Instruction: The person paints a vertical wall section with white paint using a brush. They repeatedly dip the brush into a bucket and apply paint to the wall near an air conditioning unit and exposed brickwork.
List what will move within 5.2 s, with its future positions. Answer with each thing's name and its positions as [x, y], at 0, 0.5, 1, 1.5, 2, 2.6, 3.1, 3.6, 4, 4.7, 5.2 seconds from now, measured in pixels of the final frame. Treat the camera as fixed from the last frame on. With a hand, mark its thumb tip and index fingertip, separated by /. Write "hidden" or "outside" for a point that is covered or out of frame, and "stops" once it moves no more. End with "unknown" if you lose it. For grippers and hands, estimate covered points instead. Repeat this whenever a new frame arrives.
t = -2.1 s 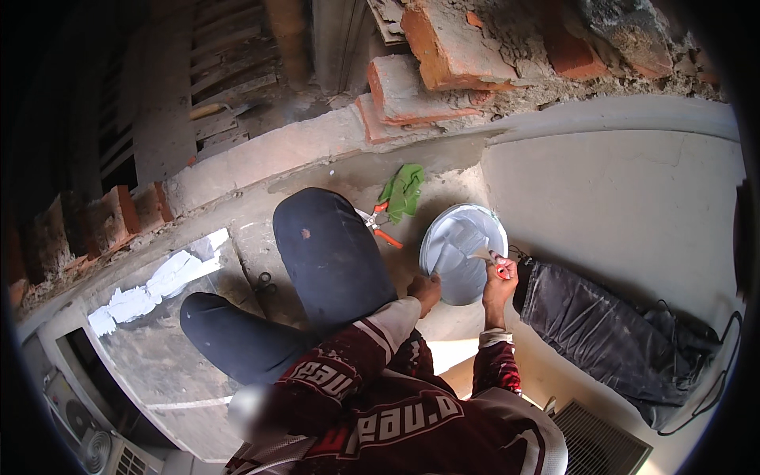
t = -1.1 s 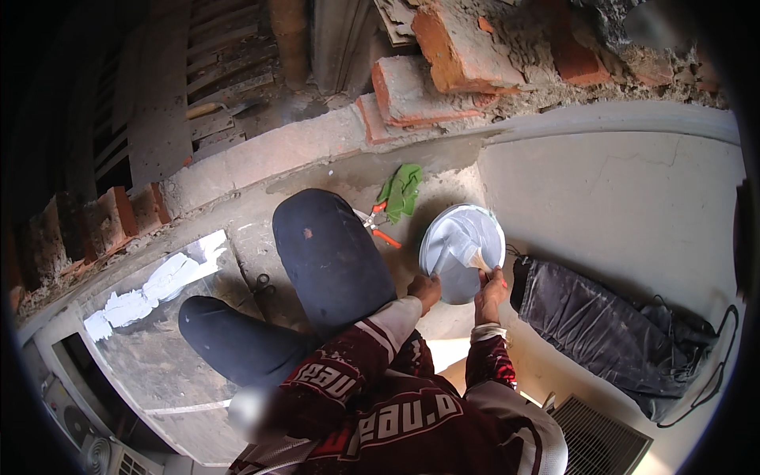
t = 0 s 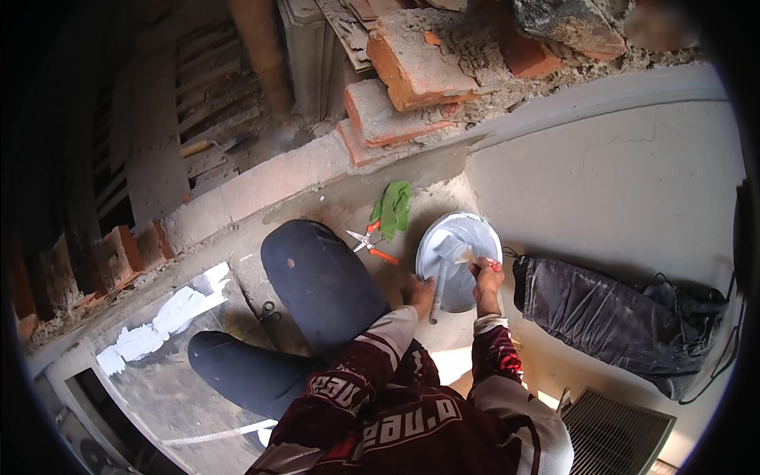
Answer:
paintbrush with orange-tipped wooden handle: [468, 258] [458, 249] [449, 247] [460, 249] [472, 238] [481, 213] [222, 202] [109, 349] [109, 345] [120, 346] [126, 347]
left hand: [432, 278]/[420, 283] [423, 275]/[416, 274] [418, 270]/[410, 271] [408, 262]/[390, 251] [403, 314]/[399, 288] [201, 343]/[189, 332] [190, 383]/[183, 382] [218, 402]/[210, 403] [240, 433]/[233, 438] [240, 439]/[233, 443] [243, 428]/[237, 432]
right hand: [481, 257]/[485, 258] [469, 247]/[473, 248] [466, 252]/[464, 252] [480, 267]/[475, 265] [489, 259]/[482, 255] [507, 232]/[497, 231] [255, 199]/[242, 208] [108, 331]/[110, 326] [105, 340]/[103, 334] [117, 342]/[115, 339] [125, 345]/[124, 341]

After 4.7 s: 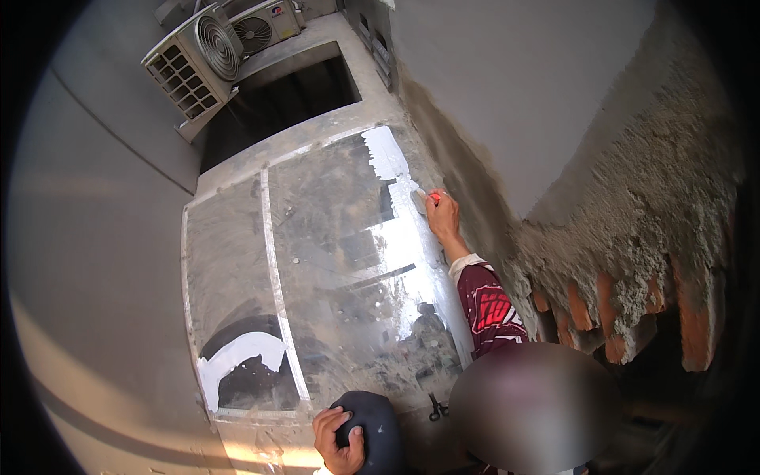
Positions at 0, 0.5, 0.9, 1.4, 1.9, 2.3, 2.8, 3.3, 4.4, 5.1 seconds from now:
paintbrush with orange-tipped wooden handle: [424, 199] [428, 216] [436, 228] [426, 215] [417, 192] [419, 183] [418, 202] [417, 197] [421, 193] [426, 195]
right hand: [431, 198]/[433, 195] [432, 217]/[434, 215] [438, 231]/[441, 230] [433, 220]/[431, 215] [420, 208]/[413, 203] [421, 201]/[417, 196] [419, 221]/[414, 215] [416, 213]/[416, 203] [427, 184]/[431, 182] [431, 192]/[434, 188]

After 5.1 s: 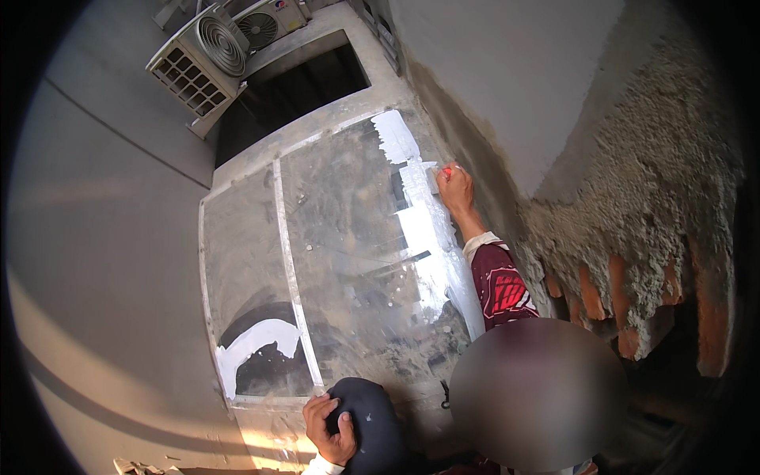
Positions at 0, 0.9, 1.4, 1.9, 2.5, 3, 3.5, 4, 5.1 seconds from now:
paintbrush with orange-tipped wooden handle: [436, 176] [433, 160] [437, 167] [443, 174] [445, 199] [456, 224] [462, 238] [467, 246] [462, 245]
left hand: [344, 413]/[336, 405] [359, 416]/[351, 404] [355, 421]/[347, 409] [354, 420]/[346, 407] [326, 408]/[319, 396] [342, 386]/[337, 375] [350, 381]/[347, 371] [362, 375]/[359, 366] [371, 375]/[369, 366]
right hand: [440, 172]/[444, 169] [439, 164]/[443, 159] [448, 159]/[453, 157] [450, 170]/[453, 166] [455, 197]/[456, 194] [465, 224]/[467, 219] [471, 241]/[472, 234] [475, 249]/[477, 243] [470, 250]/[471, 242]

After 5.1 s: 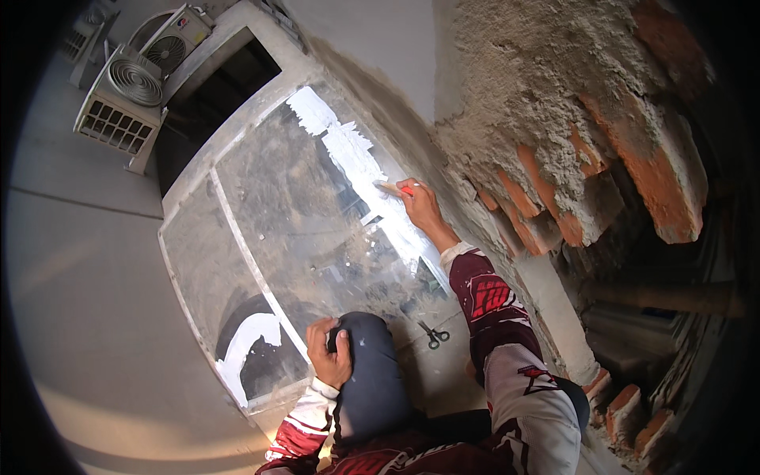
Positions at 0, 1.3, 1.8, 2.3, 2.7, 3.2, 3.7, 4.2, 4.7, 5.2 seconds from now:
paintbrush with orange-tipped wooden handle: [393, 190] [422, 214] [553, 337] outside [513, 453] [507, 456] [505, 466] [519, 465] [544, 445] [532, 297]
left hand: [340, 333]/[335, 324] [350, 322]/[346, 314] [373, 291]/[370, 286] [397, 276]/[389, 274] [417, 273]/[413, 265] [420, 271]/[416, 263] [418, 270]/[414, 262] [417, 275]/[412, 266] [412, 285]/[410, 278] [385, 310]/[381, 301]
right hand: [401, 192]/[401, 185] [432, 220]/[434, 214] [594, 382]/[602, 369] outside [518, 457]/[515, 461] [506, 474]/[504, 473] outside outside [535, 462]/[535, 458] [566, 313]/[561, 310]

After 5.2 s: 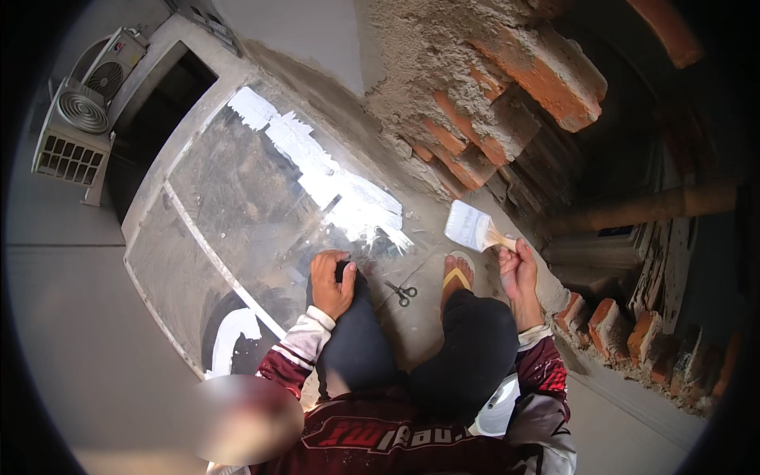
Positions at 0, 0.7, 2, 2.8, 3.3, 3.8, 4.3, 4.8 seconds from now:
paintbrush with orange-tipped wooden handle: [487, 234] [372, 194] [344, 175] [371, 207] [357, 194] [351, 186] [341, 183] [340, 185]
right hand: [523, 242]/[518, 240] [381, 197]/[381, 189] [352, 175]/[353, 170] [375, 224]/[371, 218] [361, 218]/[353, 213] [345, 210]/[341, 206] [337, 207]/[333, 203] [336, 210]/[332, 206]

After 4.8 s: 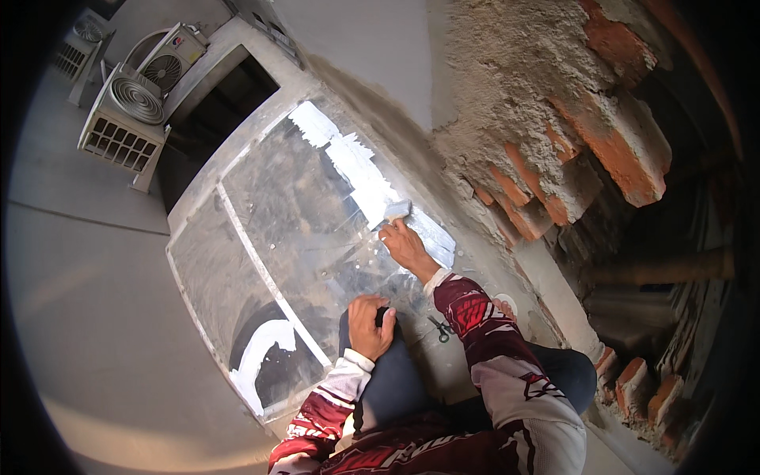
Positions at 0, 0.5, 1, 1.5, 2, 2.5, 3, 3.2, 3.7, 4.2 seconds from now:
paintbrush with orange-tipped wooden handle: [395, 216] [412, 213] [598, 339] [552, 468] [524, 439] [520, 446] [523, 455] [538, 452] [624, 352] [409, 218]
left hand: [391, 310]/[385, 303] [398, 302]/[392, 296] [422, 280]/[420, 275] [418, 273]/[417, 269] [413, 270]/[410, 267] [423, 269]/[419, 267] [419, 267]/[415, 266] [420, 270]/[417, 269] [470, 318]/[472, 308] [438, 255]/[444, 269]
right hand: [389, 241]/[385, 236] [425, 221]/[426, 217] [631, 376]/[634, 364] outside [530, 449]/[528, 452] [512, 471]/[511, 467] [512, 468]/[514, 463] [525, 471]/[527, 466] [626, 393]/[628, 383] [454, 268]/[458, 264]

